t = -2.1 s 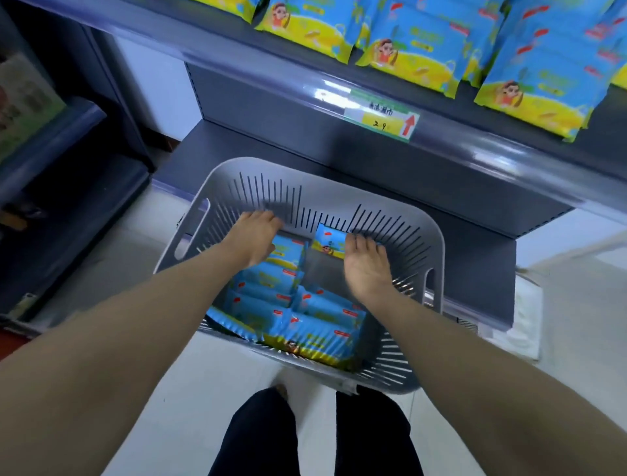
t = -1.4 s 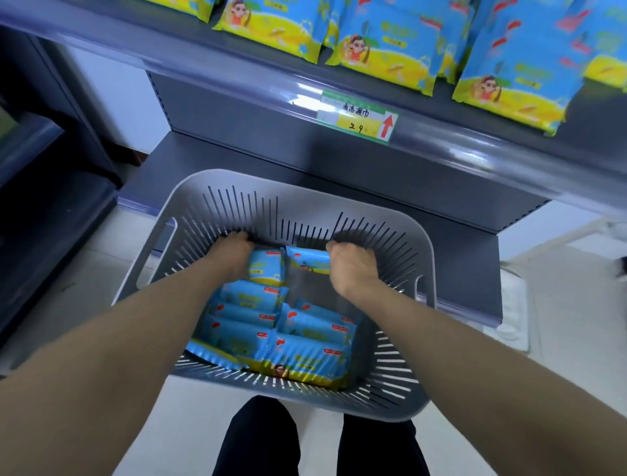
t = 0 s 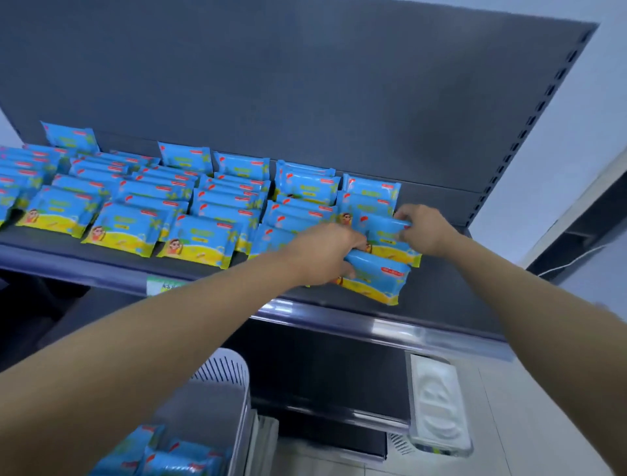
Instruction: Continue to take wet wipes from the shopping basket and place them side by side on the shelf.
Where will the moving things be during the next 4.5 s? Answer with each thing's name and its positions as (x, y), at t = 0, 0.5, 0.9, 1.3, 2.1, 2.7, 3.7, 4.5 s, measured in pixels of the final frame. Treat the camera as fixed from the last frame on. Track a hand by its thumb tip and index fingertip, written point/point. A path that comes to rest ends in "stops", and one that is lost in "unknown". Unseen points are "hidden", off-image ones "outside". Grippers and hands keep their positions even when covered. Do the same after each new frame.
blue and yellow wet wipes pack: (387, 238) (375, 214) (387, 220) hidden hidden hidden hidden hidden
blue and yellow wet wipes pack: (372, 277) (377, 253) (376, 236) (371, 234) (371, 234) (371, 234) (371, 234) hidden
blue and yellow wet wipes pack: (135, 442) (135, 442) (135, 442) (135, 442) (135, 442) (137, 445) (117, 427) (317, 286)
blue and yellow wet wipes pack: (173, 466) (173, 466) (173, 466) (173, 466) (173, 466) (162, 464) (172, 396) (384, 262)
left hand: (354, 270)/(358, 255) (369, 247)/(368, 234) (365, 223)/(368, 205) (338, 191)/(338, 165) (50, 379)/(68, 341) (91, 474)/(112, 444) (78, 435)/(83, 424) (296, 284)/(294, 274)
right hand: (398, 235)/(396, 221) (393, 204)/(385, 195) (411, 199)/(410, 187) (365, 175)/(371, 151) (104, 356)/(115, 329) (162, 471)/(178, 456) (185, 387)/(179, 366) (404, 255)/(389, 236)

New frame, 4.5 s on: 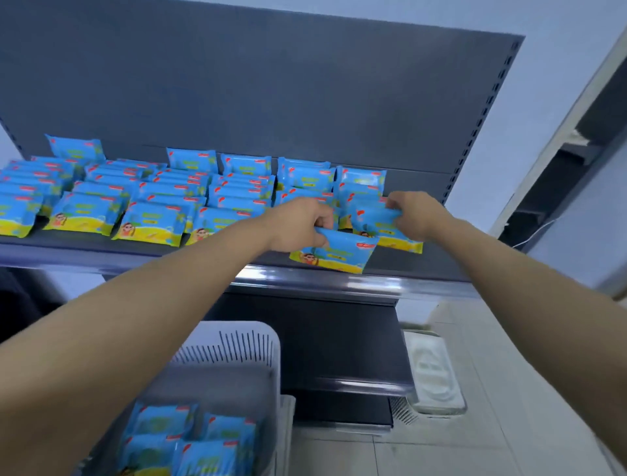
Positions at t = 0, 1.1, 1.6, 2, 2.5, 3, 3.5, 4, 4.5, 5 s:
blue and yellow wet wipes pack: (335, 251) (360, 232) (367, 227) (367, 227) (367, 227) (367, 227) (367, 227) (367, 227) hidden hidden
blue and yellow wet wipes pack: (387, 226) (378, 204) (375, 207) hidden hidden hidden hidden hidden hidden hidden
blue and yellow wet wipes pack: (149, 455) (149, 455) (149, 455) (149, 455) (149, 455) (149, 455) (157, 461) (161, 329) (285, 235) (328, 239)
blue and yellow wet wipes pack: (208, 459) (208, 459) (208, 459) (208, 459) (208, 459) (208, 459) (209, 453) (218, 313) (373, 226) (374, 222)
left hand: (325, 243)/(322, 235) (360, 218)/(358, 202) (339, 200)/(335, 181) (230, 217)/(222, 195) (136, 388)/(139, 365) (151, 433)/(164, 403) (138, 448)/(149, 438) (148, 329)/(146, 319) (272, 237)/(264, 226) (323, 234)/(317, 225)
right hand: (403, 217)/(389, 205) (387, 187)/(382, 179) (367, 174)/(362, 161) (257, 198)/(252, 177) (186, 367)/(185, 353) (200, 458)/(205, 429) (217, 451)/(218, 438) (235, 302)/(229, 293) (385, 218)/(376, 204) (376, 217)/(372, 205)

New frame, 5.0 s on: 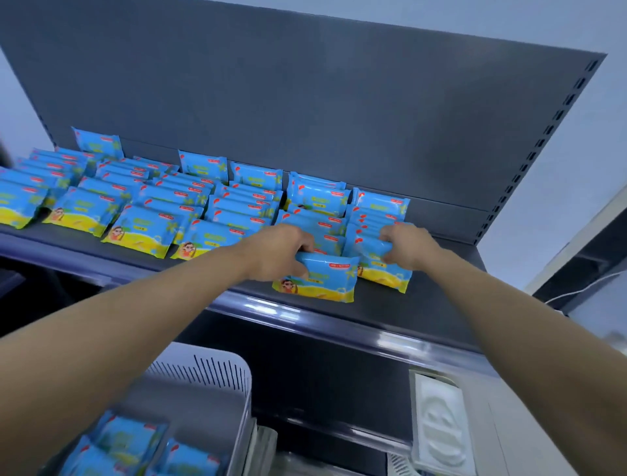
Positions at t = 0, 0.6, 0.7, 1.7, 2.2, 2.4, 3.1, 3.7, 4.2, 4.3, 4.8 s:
blue and yellow wet wipes pack: (318, 277) (370, 275) (370, 274) (375, 272) stops
blue and yellow wet wipes pack: (379, 262) (384, 244) (387, 242) (374, 251) stops
blue and yellow wet wipes pack: (90, 461) (90, 461) (90, 461) (90, 461) (90, 461) (90, 461) outside (138, 297) (202, 248) (208, 244) (221, 252)
blue and yellow wet wipes pack: (189, 459) (189, 459) (189, 459) (189, 459) (189, 459) (189, 459) (183, 456) (260, 264) (298, 269) (300, 260) (301, 252)
left hand: (308, 273)/(304, 262) (368, 265)/(367, 250) (368, 262)/(370, 242) (148, 306)/(151, 265) (92, 443)/(118, 402) (84, 466)/(116, 424) (73, 463)/(94, 449) (121, 297)/(109, 281) (182, 248)/(175, 237) (189, 244)/(182, 233) (211, 246)/(217, 224)
right hand: (384, 256)/(382, 240) (407, 231)/(402, 221) (410, 230)/(406, 220) (186, 279)/(190, 252) (147, 449)/(154, 429) (162, 475)/outside (172, 455)/(174, 443) (237, 259)/(235, 241) (289, 263)/(294, 242) (293, 255)/(299, 238) (297, 240)/(304, 216)

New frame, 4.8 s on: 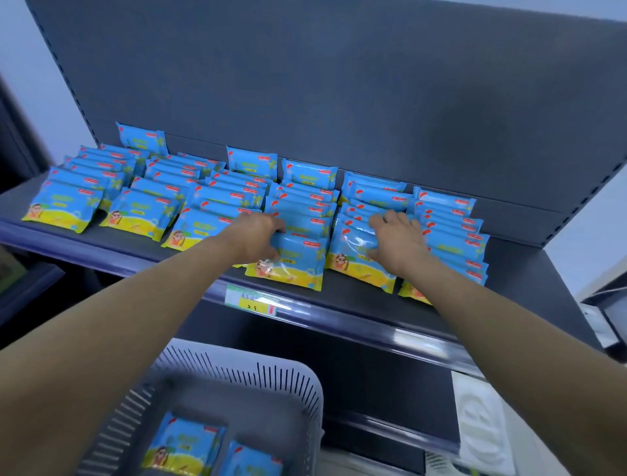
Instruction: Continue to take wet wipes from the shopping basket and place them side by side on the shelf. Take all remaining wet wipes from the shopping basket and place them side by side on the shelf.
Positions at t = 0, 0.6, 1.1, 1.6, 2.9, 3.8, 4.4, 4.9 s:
blue and yellow wet wipes pack: (184, 446) (184, 446) (184, 446) (184, 446) (172, 346) (94, 218) (135, 218) (132, 229)
blue and yellow wet wipes pack: (252, 462) (252, 462) (252, 462) (252, 462) (227, 282) (208, 240) (185, 239) (188, 242)
left hand: (280, 253)/(282, 230) (287, 253)/(290, 220) (209, 355)/(218, 326) (174, 437)/(188, 399) (152, 337)/(162, 321) (77, 216)/(71, 198) (119, 214)/(132, 188) (40, 183)/(40, 149)
right hand: (368, 247)/(373, 221) (347, 255)/(349, 230) (253, 346)/(258, 321) outside/(248, 444) (237, 288)/(234, 257) (212, 230)/(216, 211) (169, 207)/(182, 189) (95, 182)/(107, 160)

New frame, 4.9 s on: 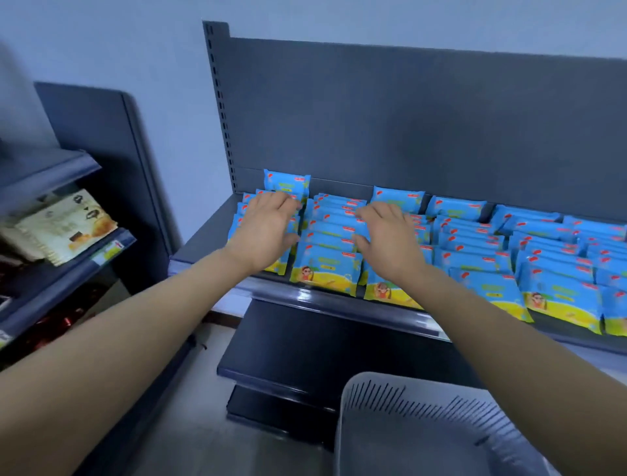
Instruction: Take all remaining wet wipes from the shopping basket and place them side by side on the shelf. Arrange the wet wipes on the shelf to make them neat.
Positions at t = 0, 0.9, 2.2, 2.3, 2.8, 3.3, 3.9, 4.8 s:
bunch of blue and yellow wet wipes packs: (266, 224) (266, 224) (265, 218) (265, 219) (269, 208) (270, 210) stops
left hand: (294, 234)/(294, 205) (248, 251)/(257, 212) (248, 229)/(253, 194) (249, 229)/(255, 193) (253, 219)/(253, 186) (248, 223)/(263, 187) (248, 223)/(260, 188) (246, 222)/(262, 183)
right hand: (355, 232)/(355, 211) (275, 211)/(284, 191) (260, 198)/(279, 203) (262, 198)/(276, 202) (274, 185)/(274, 185) (281, 188)/(279, 185) (282, 189)/(278, 187) (292, 193)/(290, 184)

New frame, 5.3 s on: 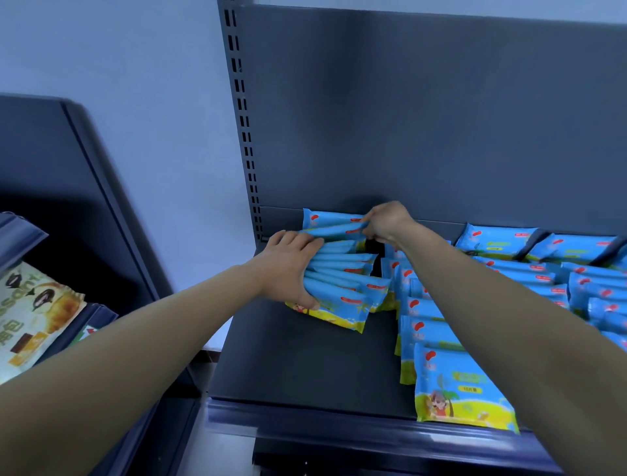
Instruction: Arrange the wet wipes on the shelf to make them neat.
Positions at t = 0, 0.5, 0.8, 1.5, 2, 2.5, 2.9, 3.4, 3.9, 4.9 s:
blue and yellow wet wipes pack: (462, 389) (462, 389) (462, 389) (462, 389) (462, 389) (462, 389) (462, 389) (462, 389) (462, 389) (465, 363)
bunch of blue and yellow wet wipes packs: (338, 272) (337, 263) (337, 264) (338, 257) (332, 258) stops
bunch of blue and yellow wet wipes packs: (423, 304) (423, 304) (423, 304) (423, 304) (423, 304) (423, 304) (423, 304) (423, 304) (423, 304) (449, 292)
left hand: (323, 303)/(324, 233) (329, 293)/(311, 214) (332, 297)/(315, 219) (332, 288)/(309, 225) (326, 288)/(297, 218) (327, 287)/(295, 221) (326, 284)/(293, 224) (317, 283)/(289, 225) (317, 294)/(291, 226) (454, 366)/(439, 285)
right hand: (366, 230)/(363, 220) (359, 215)/(356, 226) (364, 214)/(358, 226) (357, 207)/(357, 219) (350, 214)/(349, 223) (350, 203)/(341, 220) (356, 208)/(353, 217) (358, 278)/(359, 236) (361, 276)/(363, 223) (427, 266)/(424, 239)

